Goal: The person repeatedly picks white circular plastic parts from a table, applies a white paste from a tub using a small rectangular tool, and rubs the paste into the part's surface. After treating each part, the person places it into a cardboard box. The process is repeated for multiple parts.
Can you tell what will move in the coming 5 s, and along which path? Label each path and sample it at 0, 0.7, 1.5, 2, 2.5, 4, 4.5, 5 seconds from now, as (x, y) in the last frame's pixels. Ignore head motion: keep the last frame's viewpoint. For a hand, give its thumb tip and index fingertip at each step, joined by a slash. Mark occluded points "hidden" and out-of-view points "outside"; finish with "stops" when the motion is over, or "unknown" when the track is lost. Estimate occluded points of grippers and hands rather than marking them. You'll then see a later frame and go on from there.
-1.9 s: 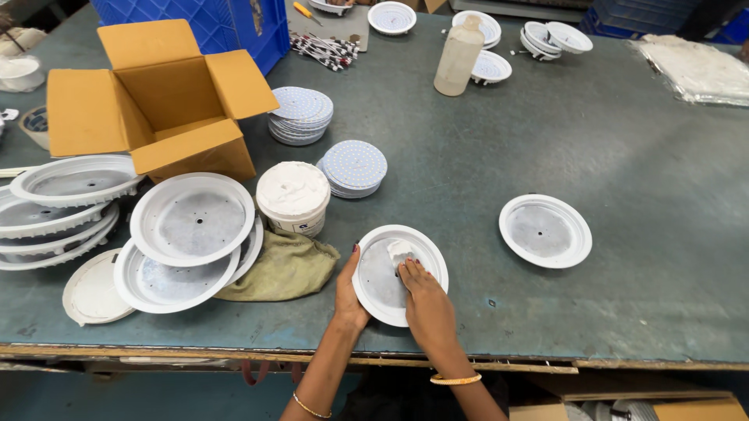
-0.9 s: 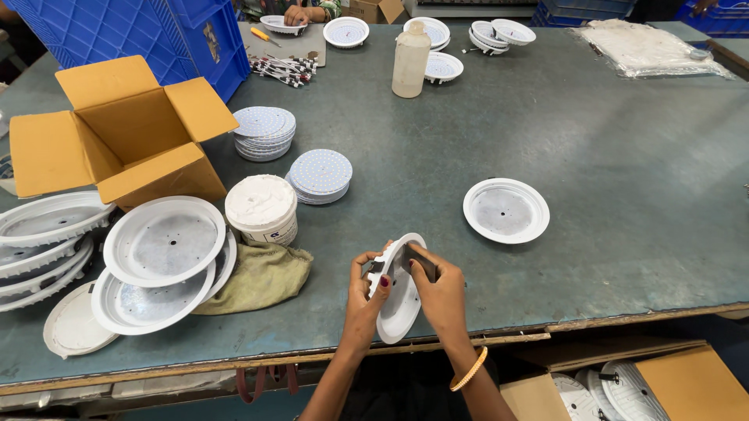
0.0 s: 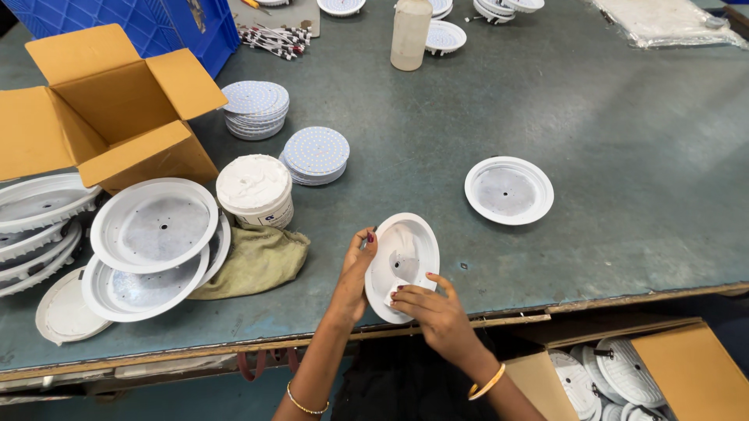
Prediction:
white round plastic housing: (401, 268) (406, 275) (402, 283) (402, 287) (404, 290) (414, 278) (416, 264) (413, 250)
small rectangular metal scraper: (400, 295) (418, 311) (418, 311) (413, 292) (411, 260) (408, 326) (438, 289) (456, 267)
left hand: (369, 236)/(380, 233) (385, 257)/(381, 244) (381, 273)/(373, 257) (377, 281)/(370, 262) (373, 292)/(366, 268) (373, 260)/(372, 247) (373, 230)/(380, 232) (366, 137)/(312, 116)
right hand: (419, 309)/(394, 302) (414, 314)/(410, 301) (422, 314)/(411, 298) (416, 302)/(415, 285) (404, 263)/(408, 265) (411, 325)/(399, 304) (433, 293)/(426, 278) (457, 267)/(450, 260)

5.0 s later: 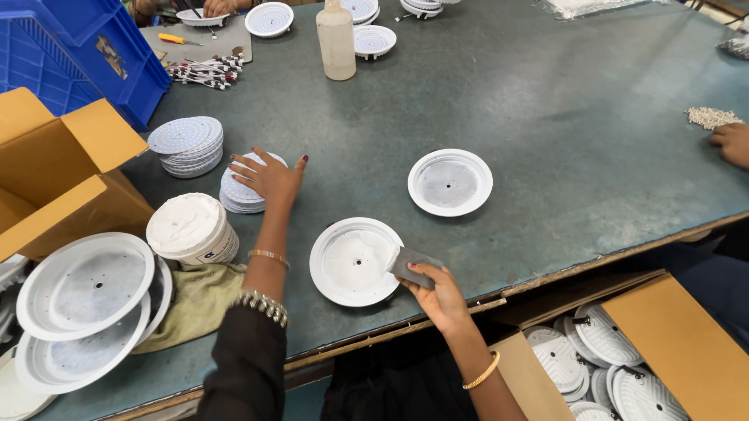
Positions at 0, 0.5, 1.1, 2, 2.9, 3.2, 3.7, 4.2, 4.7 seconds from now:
small rectangular metal scraper: (415, 267) (443, 270) (426, 238) (392, 283) (410, 274) (408, 278) (395, 328) (413, 294) (401, 321)
flat round LED board: (254, 175) (254, 176) (356, 249) (345, 287) (357, 303) (363, 303) (368, 304) (366, 306) (358, 299)
left hand: (309, 154)/(251, 142) (297, 164)/(249, 142) (305, 235)/(364, 212) (314, 284)/(354, 252) (350, 325)/(366, 256) (359, 318)/(371, 256) (347, 286)/(376, 262) (329, 270)/(388, 268) (334, 279)/(369, 262)
right hand: (416, 267)/(409, 261) (447, 272)/(443, 267) (428, 248)/(421, 223) (391, 286)/(384, 273) (402, 273)/(396, 271) (395, 280)/(394, 274) (383, 325)/(376, 302) (416, 295)/(398, 281) (402, 322)/(387, 302)

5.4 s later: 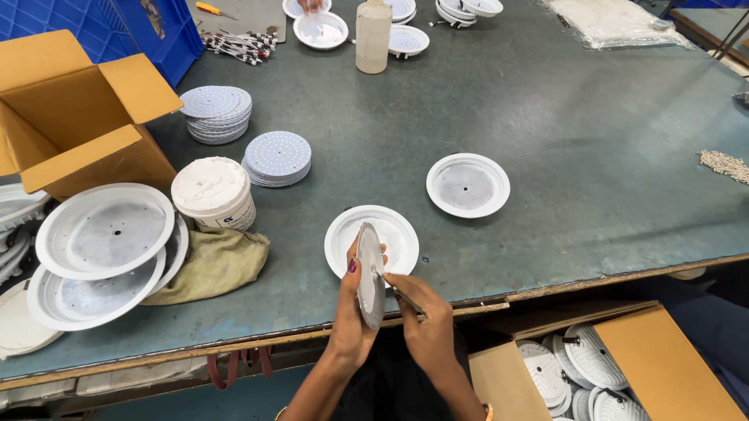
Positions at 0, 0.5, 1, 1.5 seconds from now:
small rectangular metal scraper: (400, 294) (410, 311) (405, 283) (421, 278)
left hand: (350, 265)/(366, 236) (385, 283)/(371, 224) (350, 287)/(352, 231) (368, 298)/(371, 238)
right hand: (400, 298)/(389, 274) (399, 311)/(400, 318) (397, 280)/(395, 274) (408, 278)/(405, 276)

